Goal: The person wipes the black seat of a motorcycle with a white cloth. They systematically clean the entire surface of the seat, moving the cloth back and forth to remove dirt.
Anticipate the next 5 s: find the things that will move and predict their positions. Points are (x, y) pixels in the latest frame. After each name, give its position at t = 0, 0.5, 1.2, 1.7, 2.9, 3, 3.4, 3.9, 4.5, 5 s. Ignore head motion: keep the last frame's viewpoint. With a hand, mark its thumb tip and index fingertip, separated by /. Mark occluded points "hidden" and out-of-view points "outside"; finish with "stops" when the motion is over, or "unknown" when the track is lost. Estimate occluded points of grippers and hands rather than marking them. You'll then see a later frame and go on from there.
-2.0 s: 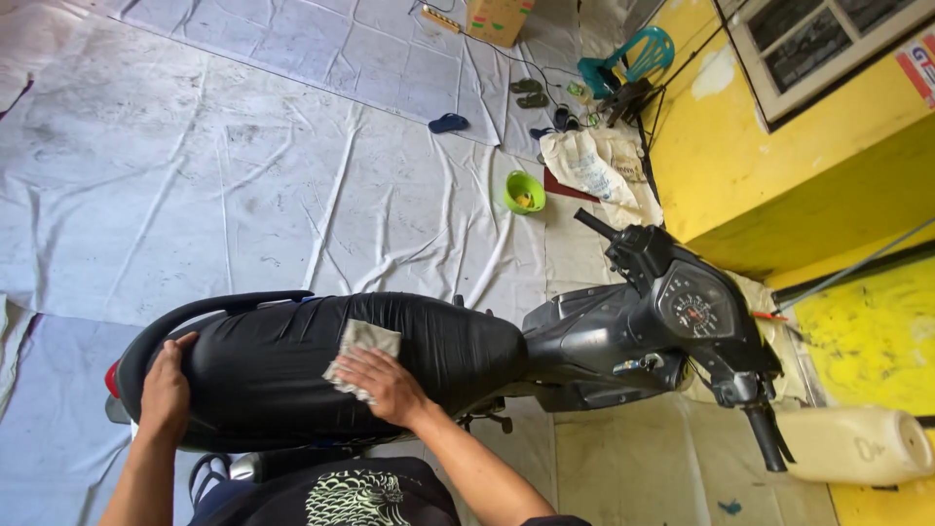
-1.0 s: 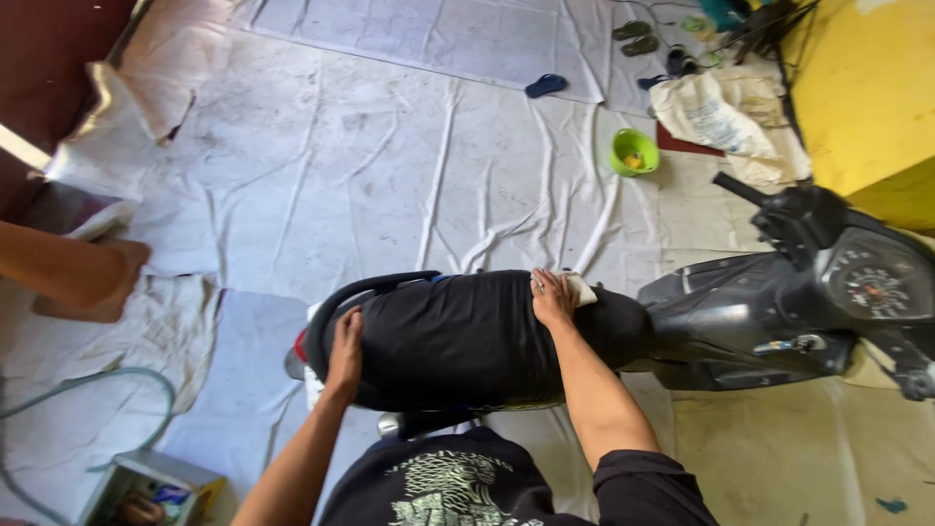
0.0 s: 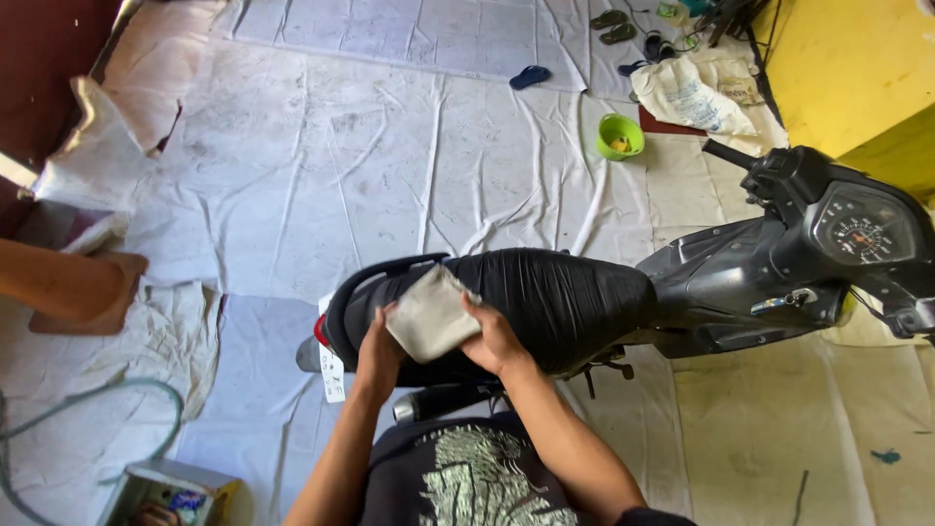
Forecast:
white folded cloth: (432, 314) (445, 304) (442, 284) (505, 295) (407, 266) (357, 258) (385, 283) (432, 268) (344, 257) (446, 268)
left hand: (377, 306)/(396, 297) (368, 291)/(413, 287) (474, 306)/(466, 268) (482, 296)/(493, 289) (385, 259)/(396, 258) (355, 266)/(367, 268) (406, 298)/(399, 270) (461, 280)/(463, 261) (364, 267)/(360, 269) (479, 291)/(479, 254)
right hand: (463, 290)/(444, 290) (478, 292)/(475, 269) (551, 290)/(556, 267) (556, 285)/(556, 264) (562, 289)/(561, 266) stops

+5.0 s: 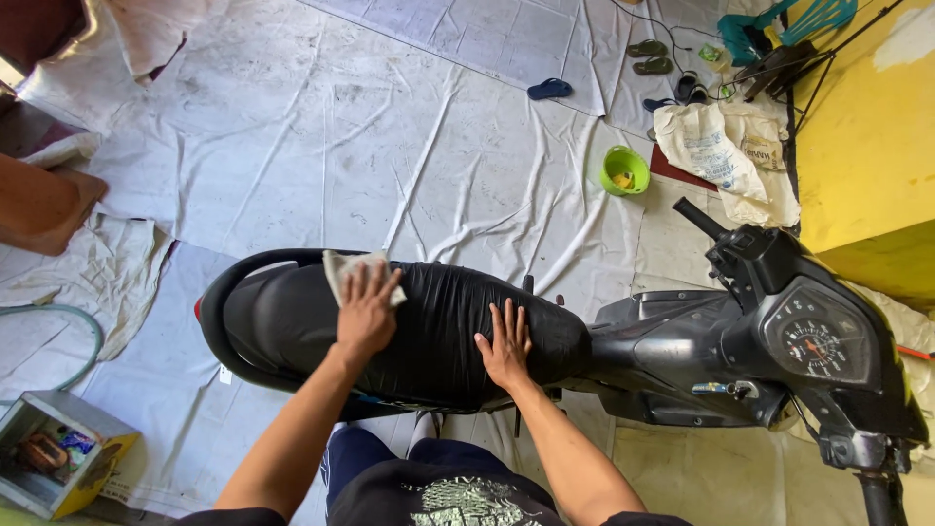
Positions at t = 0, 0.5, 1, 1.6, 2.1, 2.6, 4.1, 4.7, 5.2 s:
white folded cloth: (359, 276) (398, 320) (249, 280) (267, 294) (317, 311) (268, 280) (273, 257) (373, 269) (349, 326)
left hand: (389, 309)/(399, 271) (381, 311)/(401, 304) (275, 308)/(271, 266) (284, 304)/(284, 281) (334, 358)/(349, 312) (235, 267)/(252, 269) (288, 285)/(291, 260) (388, 304)/(405, 268) (323, 366)/(355, 338)
right hand: (478, 335)/(492, 304) (477, 332)/(492, 301) (476, 334)/(492, 303) (463, 370)/(500, 309) stops

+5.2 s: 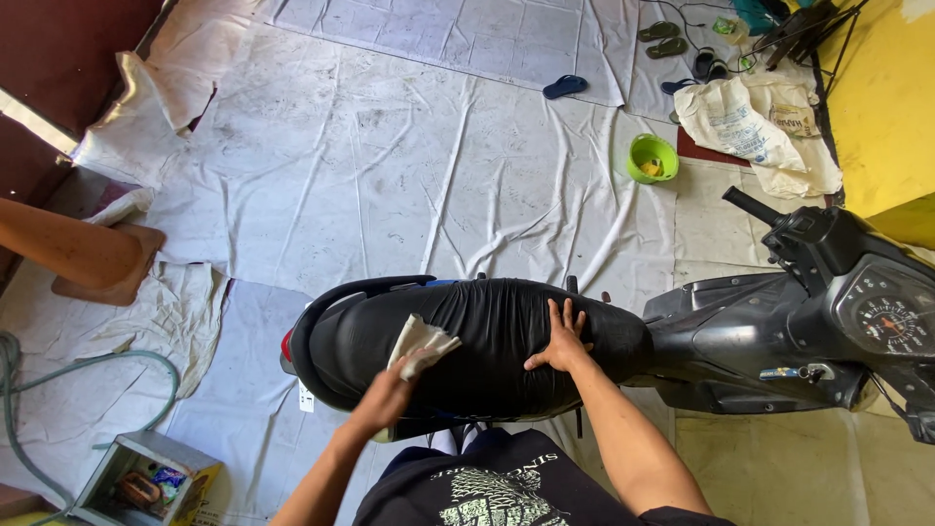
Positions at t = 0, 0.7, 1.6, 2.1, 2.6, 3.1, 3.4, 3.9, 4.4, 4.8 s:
white folded cloth: (422, 345) (356, 315) (344, 351) (343, 328) (350, 338) (353, 336) (369, 298) (352, 344) (467, 404) (638, 322)
left hand: (404, 385)/(429, 355) (380, 352)/(374, 307) (365, 387)/(364, 347) (366, 350)/(356, 311) (375, 360)/(379, 324) (377, 337)/(385, 312) (365, 297)/(367, 278) (385, 356)/(398, 325) (463, 383)/(476, 365) (371, 330)/(339, 315)
right hand: (528, 367)/(552, 300) (523, 367)/(551, 299) (533, 366)/(554, 298) (525, 367)/(554, 296) (523, 366)/(552, 302) (523, 369)/(554, 304) (524, 369)/(555, 303) (519, 356)/(547, 306) (460, 421)/(459, 398) (629, 319)/(641, 317)

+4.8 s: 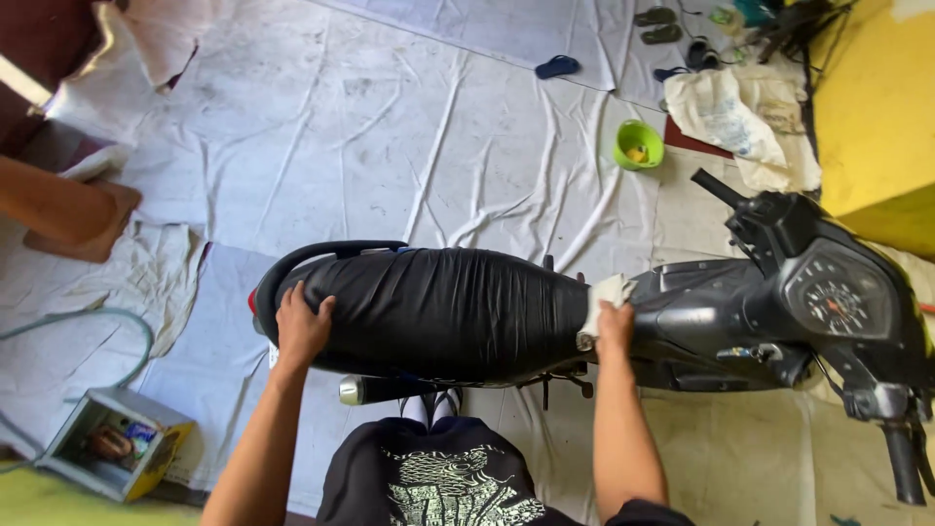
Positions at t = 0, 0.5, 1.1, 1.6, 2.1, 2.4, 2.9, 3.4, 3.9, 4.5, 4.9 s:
white folded cloth: (605, 307) (445, 306) (581, 289) (335, 315) (554, 358) (483, 313) (391, 307) (592, 310) (447, 276) (605, 298) (523, 272)
left hand: (336, 302)/(305, 286) (333, 317)/(305, 304) (332, 319)/(312, 298) (269, 276)/(302, 286) (279, 294)/(303, 291) (282, 293)/(308, 290) (294, 292)/(302, 288) (330, 313)/(306, 301) (314, 307)/(295, 300) (319, 313)/(299, 306) (343, 307)/(315, 297)
right hand: (596, 303)/(608, 302) (436, 316)/(431, 293) (567, 274)/(576, 273) (328, 336)/(303, 320) (557, 372)/(551, 355) (474, 307)/(477, 288) (404, 288)/(410, 292) (577, 304)/(589, 308) (452, 277)/(452, 275) (597, 299)/(604, 308) (493, 266)/(501, 262)

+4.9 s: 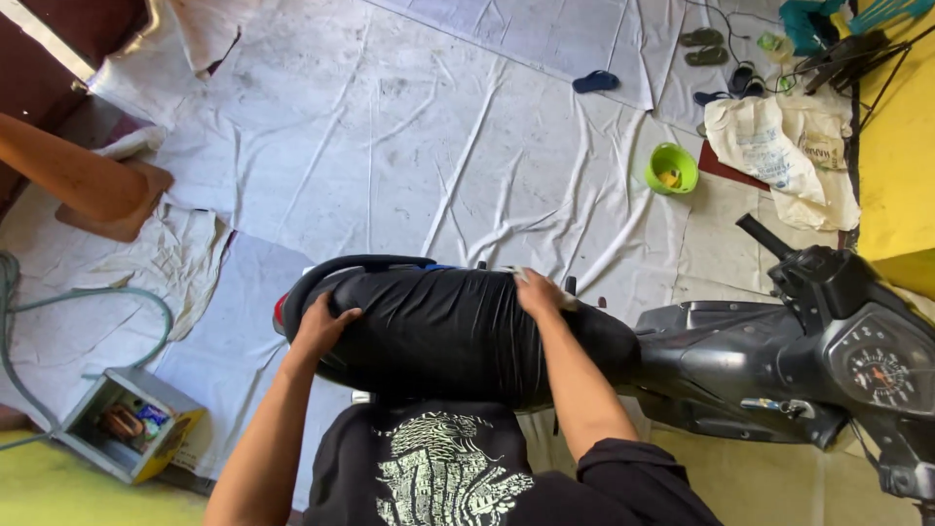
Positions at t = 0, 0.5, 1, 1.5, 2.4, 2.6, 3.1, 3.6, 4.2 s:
white folded cloth: (544, 289) (367, 291) (540, 347) (351, 320) (532, 287) (558, 326) (538, 299) (515, 334) (561, 294)
left hand: (362, 309)/(334, 294) (306, 278)/(317, 287) (306, 282)/(311, 290) (320, 290)/(318, 291) (314, 295)/(310, 291) (323, 294)/(314, 291) (324, 296)/(303, 295) (324, 302)/(306, 296) (326, 301)/(312, 297)
right hand: (515, 280)/(523, 276) (357, 315)/(335, 296) (548, 358)/(534, 342) (355, 341)/(332, 318) (550, 269)/(564, 263) (566, 311)/(577, 312) (529, 304)/(534, 305) (515, 315)/(508, 307) (555, 292)/(560, 295)

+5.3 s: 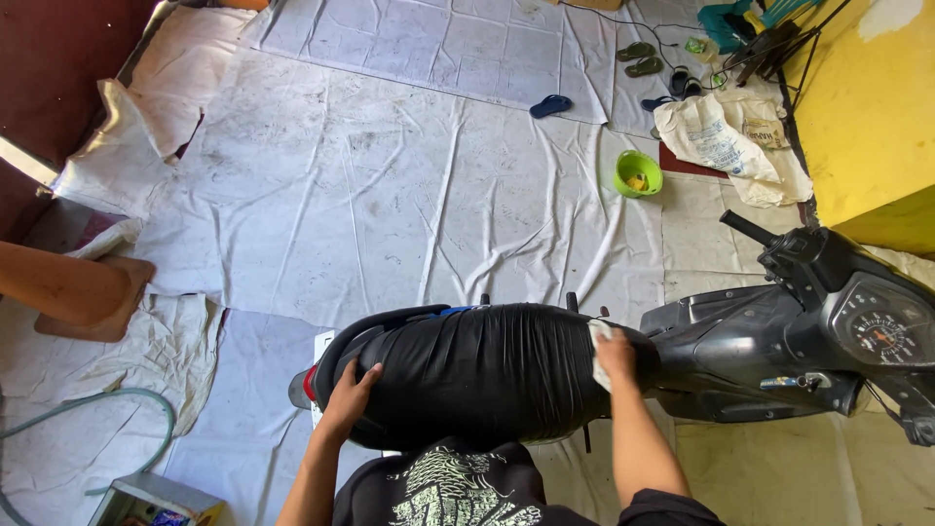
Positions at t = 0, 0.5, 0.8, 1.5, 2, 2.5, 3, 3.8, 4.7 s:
white folded cloth: (602, 351) (465, 333) (495, 367) (450, 369) (452, 365) (390, 337) (490, 372) (449, 323) (361, 339)
left hand: (376, 365)/(356, 360) (366, 364)/(357, 359) (367, 361)/(356, 356) (450, 350)/(441, 352) (423, 346)/(443, 349) (406, 351)/(403, 323) (500, 384)/(505, 386) (465, 352)/(476, 318) (376, 359)/(377, 326)
right hand: (601, 331)/(608, 333) (464, 345)/(471, 334) (495, 347)/(492, 339) (454, 353)/(453, 343) (455, 366)/(455, 330) (515, 344)/(522, 318) (521, 342)/(526, 322) stops

